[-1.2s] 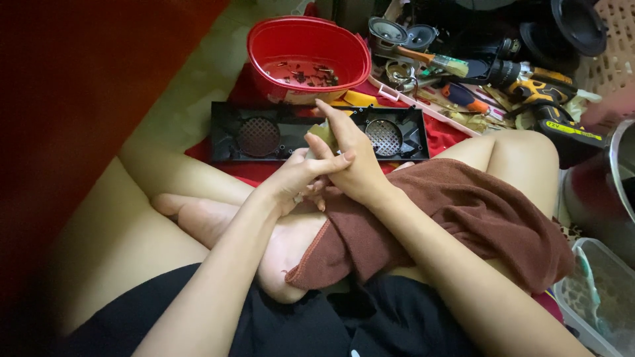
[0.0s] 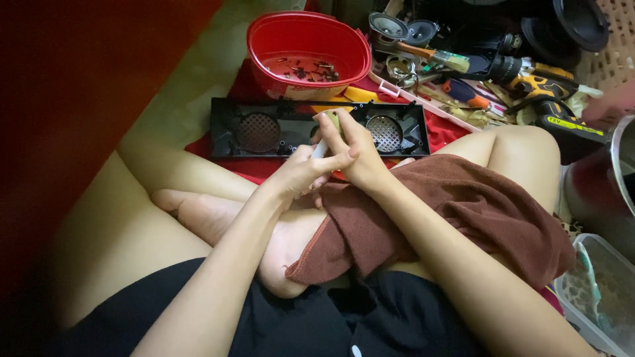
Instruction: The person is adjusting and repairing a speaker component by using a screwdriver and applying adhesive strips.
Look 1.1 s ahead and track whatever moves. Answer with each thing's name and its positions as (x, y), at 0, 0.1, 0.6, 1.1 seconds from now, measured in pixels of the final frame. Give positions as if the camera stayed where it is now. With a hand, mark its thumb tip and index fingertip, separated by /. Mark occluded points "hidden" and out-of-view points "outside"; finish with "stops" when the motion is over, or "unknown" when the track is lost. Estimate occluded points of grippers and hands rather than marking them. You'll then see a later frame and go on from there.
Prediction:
right hand: (322, 118)/(314, 120) (321, 119)/(314, 117) (310, 134)/(304, 113) (323, 122)/(319, 119)

